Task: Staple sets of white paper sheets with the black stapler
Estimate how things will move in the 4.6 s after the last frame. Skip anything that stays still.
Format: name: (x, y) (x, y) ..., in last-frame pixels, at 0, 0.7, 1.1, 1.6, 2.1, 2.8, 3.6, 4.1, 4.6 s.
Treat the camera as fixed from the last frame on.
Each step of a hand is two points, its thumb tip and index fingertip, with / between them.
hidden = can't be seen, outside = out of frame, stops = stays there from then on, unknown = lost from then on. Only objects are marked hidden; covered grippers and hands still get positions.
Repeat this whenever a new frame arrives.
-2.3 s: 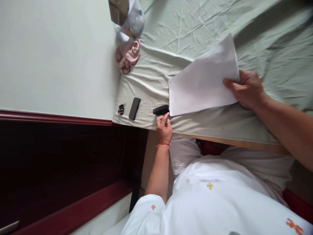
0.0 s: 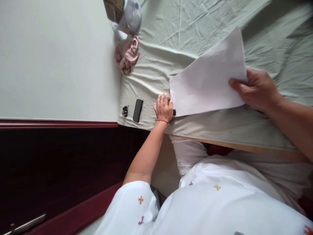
stack of white paper sheets: (212, 81) (224, 66) (202, 93) (201, 92) (202, 90) (206, 87) (208, 82) (207, 88) (200, 93)
black stapler: (169, 113) (163, 116) stops
left hand: (170, 102)/(170, 94) (155, 100)/(155, 96) (156, 123)/(168, 120) (169, 118)/(170, 123) (171, 120)/(172, 125) (178, 125)/(177, 121) (172, 122)/(173, 127) (160, 121)/(171, 118) (170, 119)/(172, 121)
right hand: (230, 83)/(227, 82) (240, 71)/(238, 66) (227, 89)/(224, 86) (229, 85)/(228, 85) (229, 83)/(228, 85) (231, 81)/(231, 84) (233, 78)/(233, 83) (231, 81)/(231, 85) (227, 84)/(231, 88)

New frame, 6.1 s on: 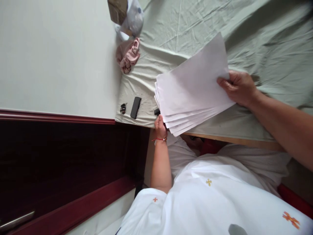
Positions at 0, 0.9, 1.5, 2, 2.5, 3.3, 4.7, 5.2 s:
stack of white paper sheets: (195, 89) (181, 76) (186, 86) (191, 85) (192, 86) (193, 80) (206, 70) (205, 74)
left hand: (160, 115)/(167, 115) (159, 111)/(156, 107) (170, 116)/(163, 110) (172, 120)/(166, 113) (178, 120)/(173, 115) (176, 112)/(174, 113) (170, 118)/(172, 115) (166, 108)/(174, 114)
right hand: (217, 81)/(224, 87) (217, 88)/(220, 82) (216, 92)/(221, 90) (221, 90)/(226, 88) (216, 100)/(221, 93) (218, 85)/(222, 87) (225, 74)/(226, 74) (224, 75)/(225, 74)

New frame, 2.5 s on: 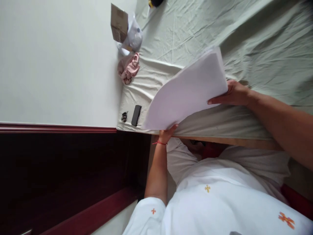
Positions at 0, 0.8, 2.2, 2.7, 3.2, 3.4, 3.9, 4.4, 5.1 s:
stack of white paper sheets: (187, 93) (187, 87) (198, 78) (197, 81) (198, 84) stops
left hand: (176, 125)/(171, 121) (174, 118)/(172, 119) (169, 123)/(170, 121) (165, 114)/(172, 119) (172, 119)/(171, 121) (172, 119)/(170, 121) (161, 121)/(161, 120) (162, 123)/(165, 111) (164, 126)/(166, 112)
right hand: (209, 104)/(214, 98) (210, 91)/(214, 92) (215, 80)/(216, 81) (215, 81)/(215, 80) (215, 84)/(214, 84) (213, 85)/(213, 85) (212, 86)/(212, 88) stops

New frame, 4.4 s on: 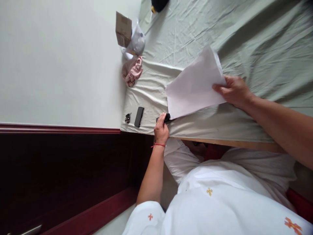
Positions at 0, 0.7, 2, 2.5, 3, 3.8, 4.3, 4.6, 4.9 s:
stack of white paper sheets: (197, 86) (198, 87) (193, 91) (191, 97) (190, 96) (194, 91) (194, 93) stops
left hand: (165, 124)/(167, 113) (166, 127)/(168, 113) (157, 123)/(162, 126) (173, 123)/(172, 122) (168, 120)/(170, 121) (169, 122)/(170, 128) (167, 121)/(169, 124) (168, 121)/(168, 123) (165, 121)/(168, 123)
right hand: (214, 87)/(213, 89) (214, 88)/(215, 90) (212, 87)/(212, 88) (211, 91)/(207, 89) (212, 90)/(210, 91) stops

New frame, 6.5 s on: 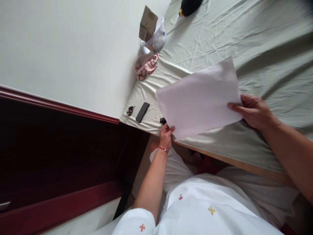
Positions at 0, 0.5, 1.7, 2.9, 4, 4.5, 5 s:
stack of white paper sheets: (201, 101) (215, 108) (205, 102) (212, 102) (210, 102) (211, 101) (211, 99)
left hand: (176, 127)/(173, 123) (176, 129)/(172, 124) (182, 126)/(179, 125) (182, 126)/(176, 126) (169, 126)/(164, 123) (170, 129)/(175, 115) (172, 131)/(175, 117)
right hand: (228, 106)/(226, 98) (229, 107)/(233, 103) (225, 110)/(226, 108) (231, 105)/(232, 101) (227, 107)/(226, 104) stops

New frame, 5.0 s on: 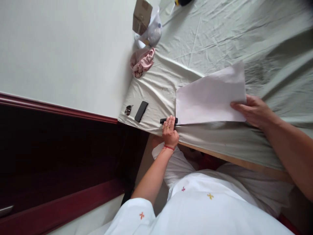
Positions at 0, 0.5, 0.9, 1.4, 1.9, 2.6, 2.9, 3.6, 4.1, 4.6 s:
stack of white paper sheets: (212, 99) (212, 98) (211, 97) (215, 99) (209, 112) (212, 104) (211, 104) (214, 102) (215, 102) (217, 101)
left hand: (173, 130)/(174, 117) (173, 129)/(176, 117) (173, 129)/(174, 117) (171, 128)/(173, 116) (164, 126)/(166, 125) (182, 129)/(180, 127) (178, 127)/(178, 131) (180, 127)/(180, 127) stops
right hand: (228, 106)/(227, 102) (229, 104)/(227, 102) (228, 104)/(225, 102) (234, 106)/(234, 107) (238, 108)/(236, 106) (238, 102)/(235, 103) (237, 102)/(235, 102) (239, 101)/(237, 102) (239, 100)/(237, 102) (242, 98)/(240, 104)

